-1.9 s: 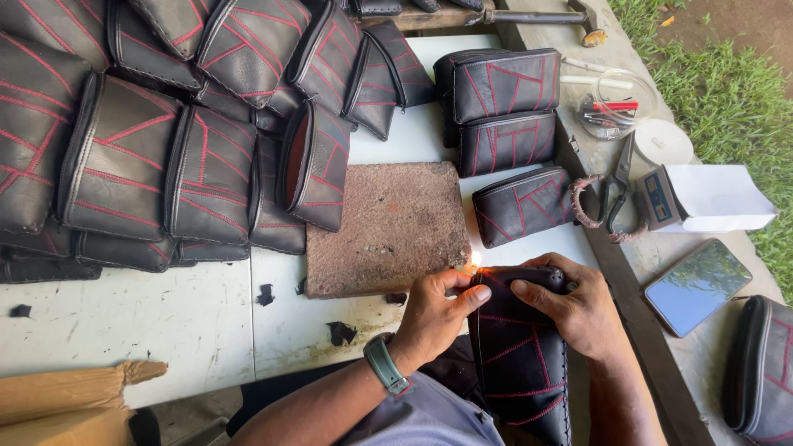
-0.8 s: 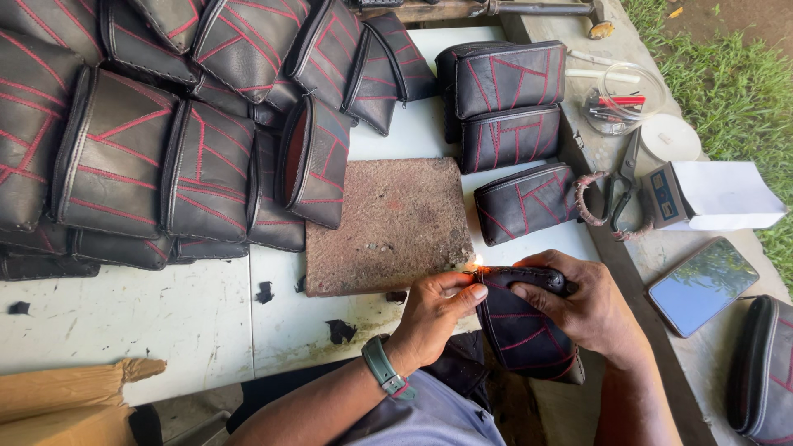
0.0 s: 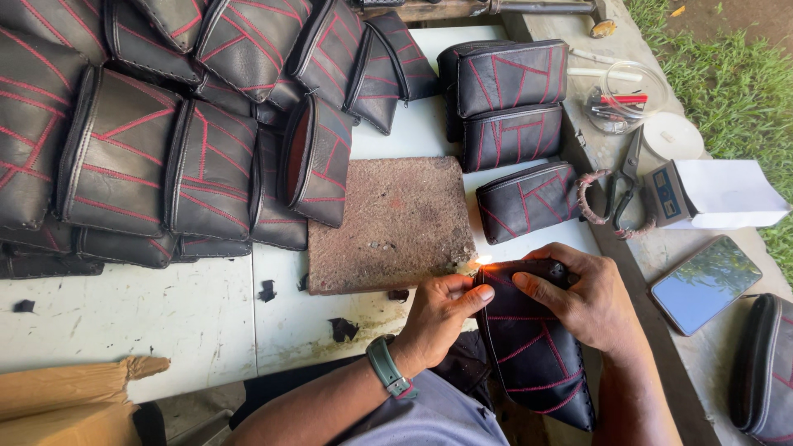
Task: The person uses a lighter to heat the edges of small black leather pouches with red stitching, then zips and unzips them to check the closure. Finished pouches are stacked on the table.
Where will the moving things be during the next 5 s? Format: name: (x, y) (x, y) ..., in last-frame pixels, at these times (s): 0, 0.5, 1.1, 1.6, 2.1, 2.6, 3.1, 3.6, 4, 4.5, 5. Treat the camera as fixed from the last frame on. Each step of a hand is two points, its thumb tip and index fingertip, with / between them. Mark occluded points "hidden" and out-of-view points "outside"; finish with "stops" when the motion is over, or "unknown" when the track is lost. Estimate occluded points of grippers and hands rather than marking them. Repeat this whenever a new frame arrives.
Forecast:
black leather pouch with red stitching: (535, 344) (489, 353) (440, 277) (476, 421) (477, 431) (456, 395) (453, 349) (472, 362) (503, 343) (502, 354) (482, 366)
small dark lighter with metal tip: (558, 269) (566, 297) (579, 341) hidden hidden hidden hidden hidden hidden (605, 348) (553, 350)
left hand: (491, 292)/(493, 296) (441, 324)/(444, 287) (387, 325)/(384, 275) (380, 420)/(438, 324) (497, 415)/(476, 384) (471, 402)/(458, 390) (449, 359)/(430, 344) (460, 359)/(460, 318) (477, 332)/(487, 322) (475, 354)/(483, 349) (460, 367)/(477, 363)
right hand: (520, 280)/(528, 262) (601, 332)/(551, 291) (536, 322)/(521, 316) (527, 355)/(523, 356) (538, 365)/(498, 347) (501, 381)/(473, 349) (464, 344)/(469, 336) (498, 371)/(509, 363) (528, 326)/(541, 322) (548, 370)/(545, 316) (501, 362)/(492, 344)

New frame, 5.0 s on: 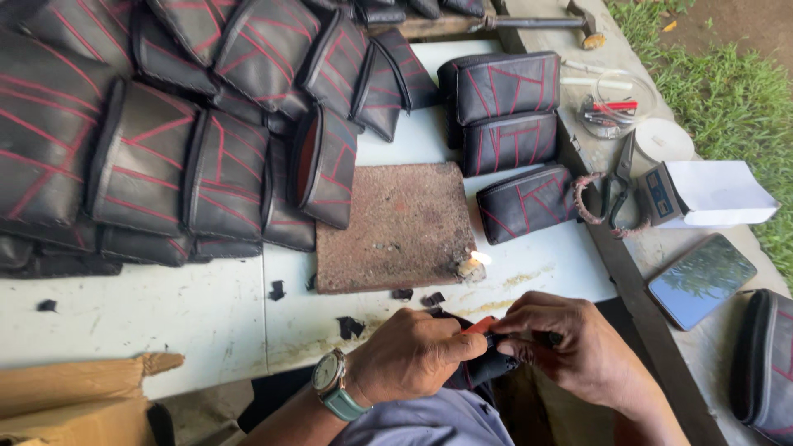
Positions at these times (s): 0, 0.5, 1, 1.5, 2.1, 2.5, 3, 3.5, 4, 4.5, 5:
black leather pouch with red stitching: (483, 353) (499, 369) (492, 341) (497, 357) (468, 357) (476, 349) (501, 338) (507, 324) stops
small dark lighter with metal tip: (550, 337) (539, 339) (576, 316) (553, 321) (566, 318) (573, 317) (581, 315) (578, 296) (572, 280) hidden hidden
left hand: (463, 354)/(478, 349) (469, 354)/(489, 347) (470, 340)/(487, 331) (468, 339)/(482, 329) (462, 373)/(472, 353) (463, 360)/(478, 345) (481, 306)/(485, 299) (482, 291)/(481, 288) stops
right hand: (501, 350)/(492, 333) (505, 343)/(496, 327) (520, 333)/(513, 301) (505, 336)/(494, 318) (493, 343)/(490, 331) (491, 325)/(491, 321) (540, 332)/(535, 309) (534, 297)/(536, 290) (531, 282)/(530, 274) (523, 275)/(523, 267) (523, 272)/(523, 264)

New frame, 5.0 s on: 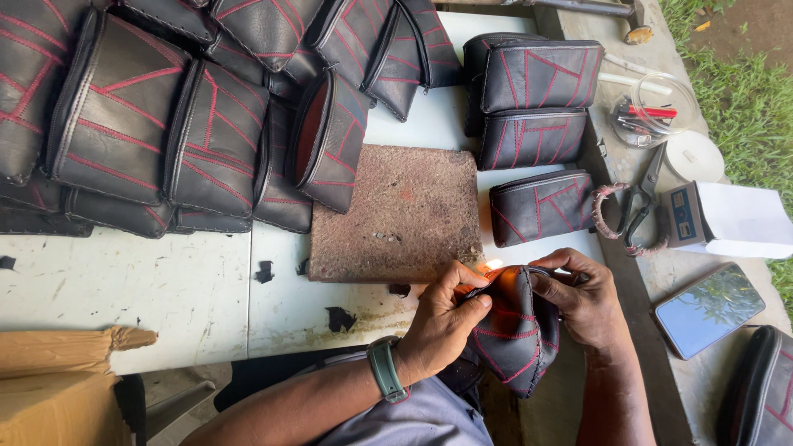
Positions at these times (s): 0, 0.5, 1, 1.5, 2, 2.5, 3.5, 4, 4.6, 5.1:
black leather pouch with red stitching: (514, 330) (515, 329) (512, 329) (489, 334) (445, 362) (429, 369) (449, 378) (452, 384) (409, 434) (436, 383)
small dark lighter with metal tip: hidden hidden hidden (650, 324) (566, 403) (507, 401) (540, 414) (559, 421) (502, 420) hidden
left hand: (488, 299)/(485, 287) (489, 301)/(485, 291) (487, 301)/(483, 292) (465, 360)/(478, 347) (447, 405)/(458, 402) (424, 391)/(441, 388) (424, 407)/(441, 417) (410, 403)/(429, 421) (381, 409)/(401, 384) outside/(429, 413)

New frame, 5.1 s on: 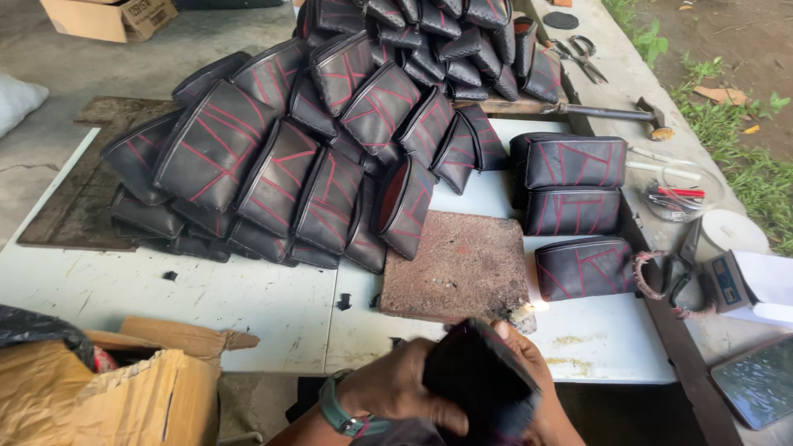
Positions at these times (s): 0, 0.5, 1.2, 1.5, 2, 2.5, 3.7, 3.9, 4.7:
black leather pouch with red stitching: (481, 382) (368, 185) (377, 185) (374, 187) (406, 174) (447, 162) (508, 334) (500, 338) (466, 349)
black leather pouch with red stitching: (575, 161) (575, 161) (560, 157) (564, 146) (558, 167) (585, 159) stops
small dark lighter with metal tip: hidden hidden hidden hidden hidden hidden (617, 400) (606, 397) (585, 412)
left hand: (463, 434)/(474, 396) (383, 165)/(354, 126) (387, 182)/(362, 133) (382, 180)/(366, 156) (382, 189)/(382, 178) (427, 197)/(425, 168) (537, 382)/(546, 352) (531, 384)/(537, 355) (459, 375)/(467, 345)
right hand: (498, 331)/(478, 331) (631, 248)/(646, 236) (561, 158)/(563, 139) (577, 153)/(582, 133) (568, 176)/(576, 150) (613, 164)/(633, 136) (570, 379)/(575, 350) (564, 377)/(565, 354) (533, 407)/(528, 358)

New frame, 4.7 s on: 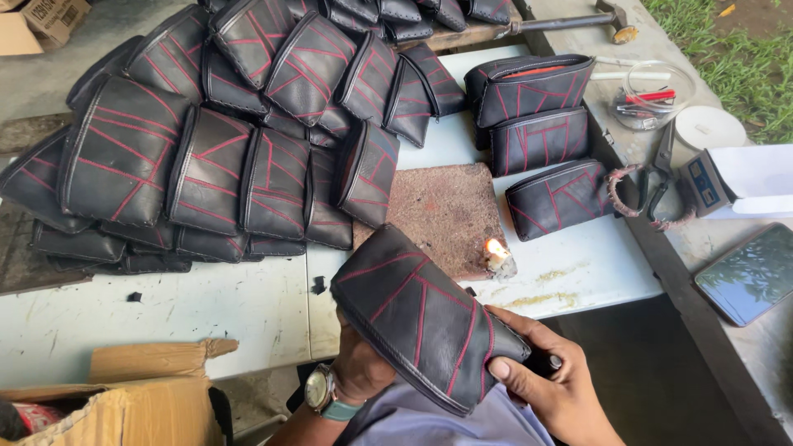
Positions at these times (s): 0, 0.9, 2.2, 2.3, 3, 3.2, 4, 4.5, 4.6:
black leather pouch with red stitching: (424, 320) (379, 298) (404, 301) (399, 287) (311, 178) (307, 175) stops
black leather pouch with red stitching: (535, 89) (535, 89) (535, 89) (535, 89) (518, 92) (512, 55) (496, 344) (500, 356) (509, 353)
small dark lighter with metal tip: (549, 362) (488, 369) (478, 328) (486, 326) hidden hidden (640, 326) (566, 333) (569, 335)
left hand: (420, 347)/(423, 316) (367, 328)/(387, 291) (416, 351)/(425, 307) (408, 330)/(412, 285) (326, 168)/(291, 123) (326, 172)/(293, 124) (422, 293)/(438, 243) (489, 356)/(490, 339) (506, 350)/(501, 342)
right hand: (495, 367)/(490, 316) (430, 370)/(446, 324) (433, 343)/(456, 269) (442, 345)/(464, 272) (519, 101)/(518, 71) (516, 73)/(524, 59) (629, 403)/(566, 329) (539, 350)/(532, 342) (543, 350)/(532, 344)

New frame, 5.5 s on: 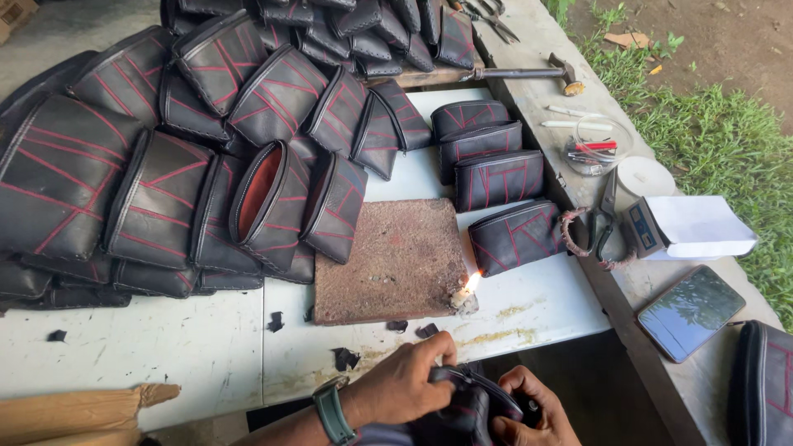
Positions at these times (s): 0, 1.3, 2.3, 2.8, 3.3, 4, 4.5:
black leather pouch with red stitching: (471, 409) (481, 314) (450, 298) (449, 300) (454, 313) (445, 372) (446, 431)
small dark lighter with metal tip: (530, 408) (554, 317) (531, 294) (526, 288) (534, 308) (529, 387) hidden
left hand: (448, 391)/(445, 368) (480, 322)/(472, 318) (461, 310)/(449, 306) (461, 312)/(449, 304) (464, 322)/(451, 313) (441, 395)/(439, 393) (430, 408)/(444, 379)
right hand: (495, 415)/(506, 403) (532, 312)/(547, 308) (511, 295)/(522, 286) (502, 292)/(513, 281) (520, 314)/(528, 300) (502, 376)/(522, 377) (477, 420)/(481, 389)

